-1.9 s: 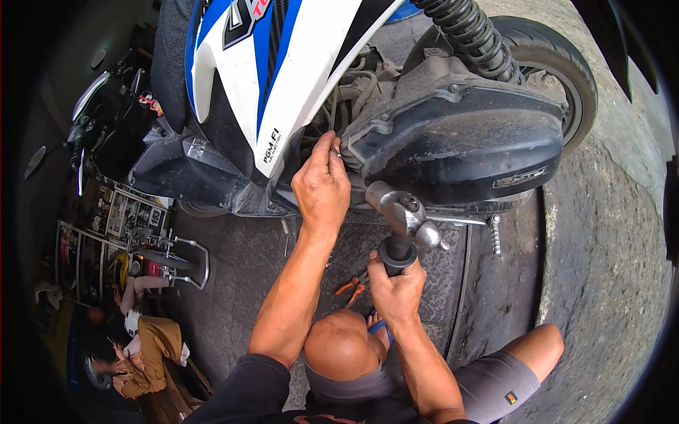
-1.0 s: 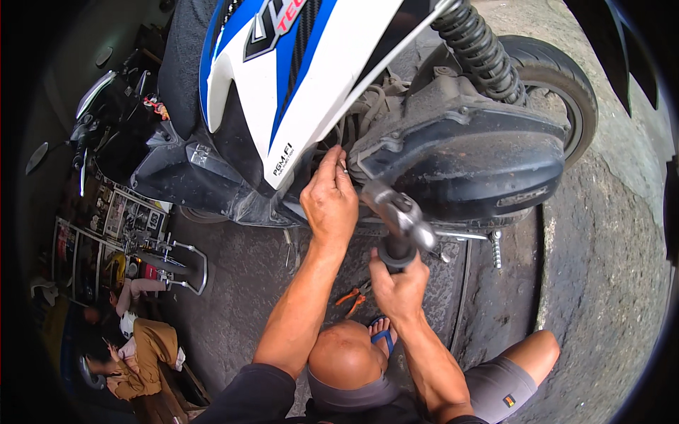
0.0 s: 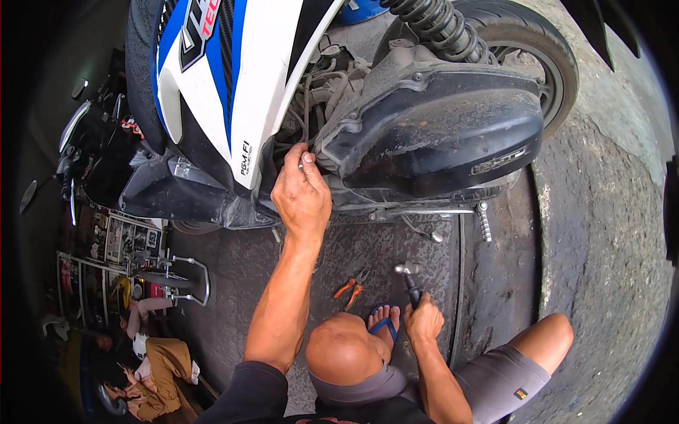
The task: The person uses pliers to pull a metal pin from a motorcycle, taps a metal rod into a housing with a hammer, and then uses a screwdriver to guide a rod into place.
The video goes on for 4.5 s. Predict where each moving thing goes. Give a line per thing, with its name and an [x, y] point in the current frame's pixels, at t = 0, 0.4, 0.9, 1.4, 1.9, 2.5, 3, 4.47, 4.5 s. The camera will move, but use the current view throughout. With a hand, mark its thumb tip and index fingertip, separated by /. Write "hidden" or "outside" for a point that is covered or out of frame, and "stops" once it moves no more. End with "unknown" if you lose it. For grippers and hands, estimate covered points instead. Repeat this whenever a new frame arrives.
ball-peen hammer with black handle: [413, 289] [434, 272] stops
thin metal rod: [301, 165] [317, 165] [314, 159] [313, 161] [313, 159] [308, 155] [308, 156] [305, 166] [305, 166]
left hand: [307, 155]/[303, 145] [317, 156]/[313, 141] [316, 164]/[308, 141] [316, 159]/[305, 135] [314, 159]/[303, 134] [311, 160]/[303, 135] [312, 168]/[299, 142] [305, 164]/[299, 143] [305, 164]/[299, 143]
right hand: [410, 307]/[422, 299] [345, 217]/[353, 191] [318, 178]/[320, 163] [318, 170]/[326, 168] [317, 170]/[326, 166] [314, 165]/[319, 161] [313, 168]/[319, 165] [318, 181]/[318, 170] [317, 182]/[318, 170]

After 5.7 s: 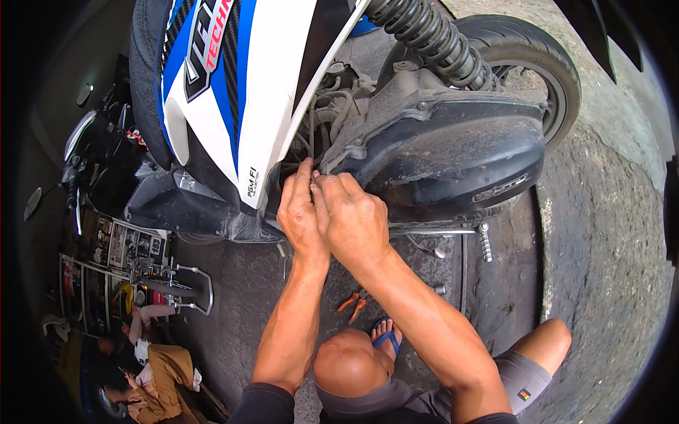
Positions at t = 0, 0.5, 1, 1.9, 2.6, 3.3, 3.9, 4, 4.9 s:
ball-peen hammer with black handle: [439, 290] [430, 309] [410, 305] [398, 258] [394, 291] [415, 280] stops
right hand: [320, 187]/[324, 181] [425, 328]/[447, 324] [398, 323]/[404, 317] [378, 277]/[389, 270] [390, 307]/[403, 300] [340, 201]/[346, 185] [327, 194]/[330, 181] stops

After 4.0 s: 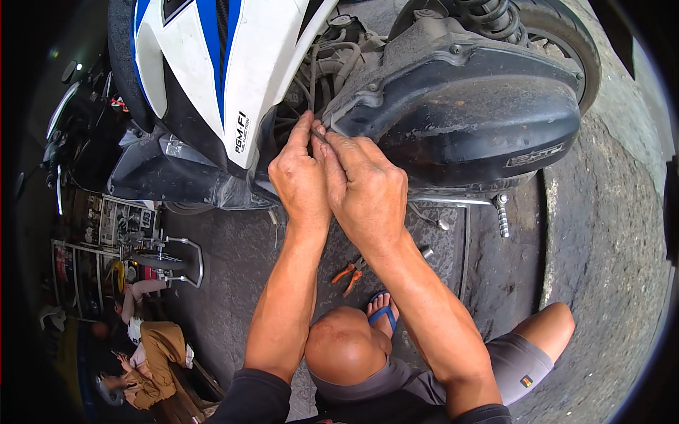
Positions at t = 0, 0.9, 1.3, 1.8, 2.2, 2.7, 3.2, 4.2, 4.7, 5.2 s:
ball-peen hammer with black handle: [426, 253] [426, 253] [426, 253] [426, 253] [426, 253] [426, 253] [426, 253] [429, 270] [398, 222] [390, 186]
right hand: [330, 152]/[333, 136] [332, 151]/[334, 135] [331, 151]/[333, 135] [330, 150]/[333, 135] [332, 149]/[333, 134] [331, 151]/[333, 135] [330, 149]/[332, 135] [429, 288]/[437, 282] [367, 242]/[381, 237] [362, 216]/[372, 210]

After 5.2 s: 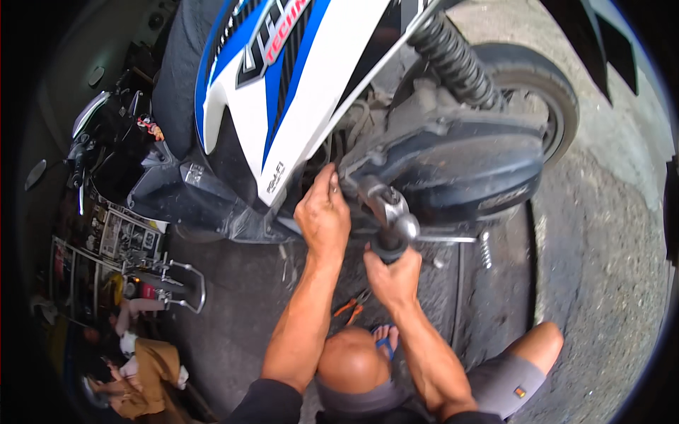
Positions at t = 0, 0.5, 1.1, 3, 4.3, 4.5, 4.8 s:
ball-peen hammer with black handle: [388, 225] [398, 300] [426, 305] [428, 291] stops
right hand: [365, 249]/[373, 244] [394, 315]/[401, 313] [417, 315]/[429, 307] [337, 197]/[339, 185] [336, 196]/[338, 186] [336, 193]/[337, 184] [343, 203]/[345, 194]

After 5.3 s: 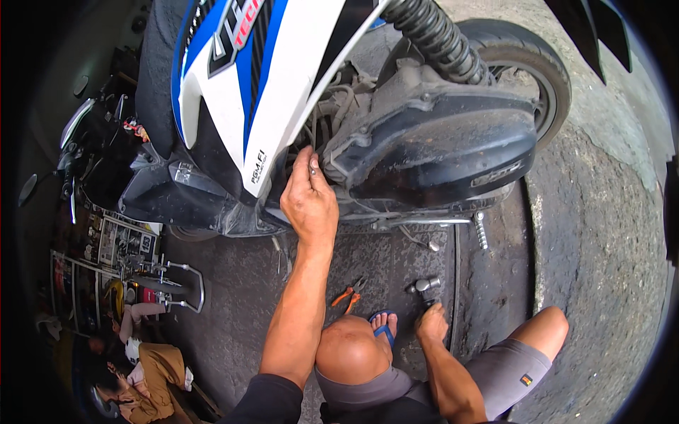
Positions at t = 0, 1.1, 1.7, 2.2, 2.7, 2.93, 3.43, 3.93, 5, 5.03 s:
ball-peen hammer with black handle: [429, 299] [397, 252] [423, 294] [423, 273] stops
right hand: [421, 311]/[434, 308] [383, 282]/[387, 275] [415, 309]/[426, 298] [328, 183]/[331, 169] [328, 180]/[331, 171] [326, 179]/[330, 170] stops

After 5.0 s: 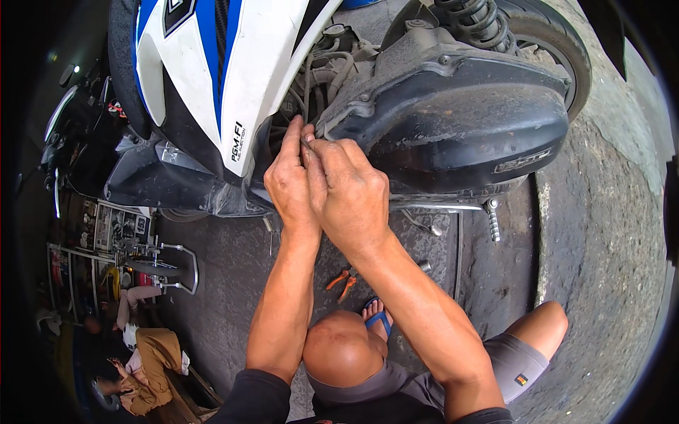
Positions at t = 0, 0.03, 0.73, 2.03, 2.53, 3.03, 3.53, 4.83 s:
ball-peen hammer with black handle: [424, 266] [424, 266] [422, 283] [393, 274] [420, 289] [417, 282] hidden hidden
thin metal rod: [308, 145] [308, 145] [312, 136] [311, 144] [341, 225] [379, 258] hidden hidden
left hand: [309, 141]/[299, 116] [309, 141]/[299, 116] [307, 129]/[305, 115] [310, 136]/[308, 124] [352, 195]/[353, 176] [395, 244]/[385, 247] [451, 283]/[430, 277] outside
right hand: [315, 154]/[318, 143] [315, 153]/[318, 142] [422, 303]/[429, 295] [392, 293]/[404, 288] [420, 309]/[431, 298] [409, 298]/[425, 293] [529, 398]/[526, 404] unknown

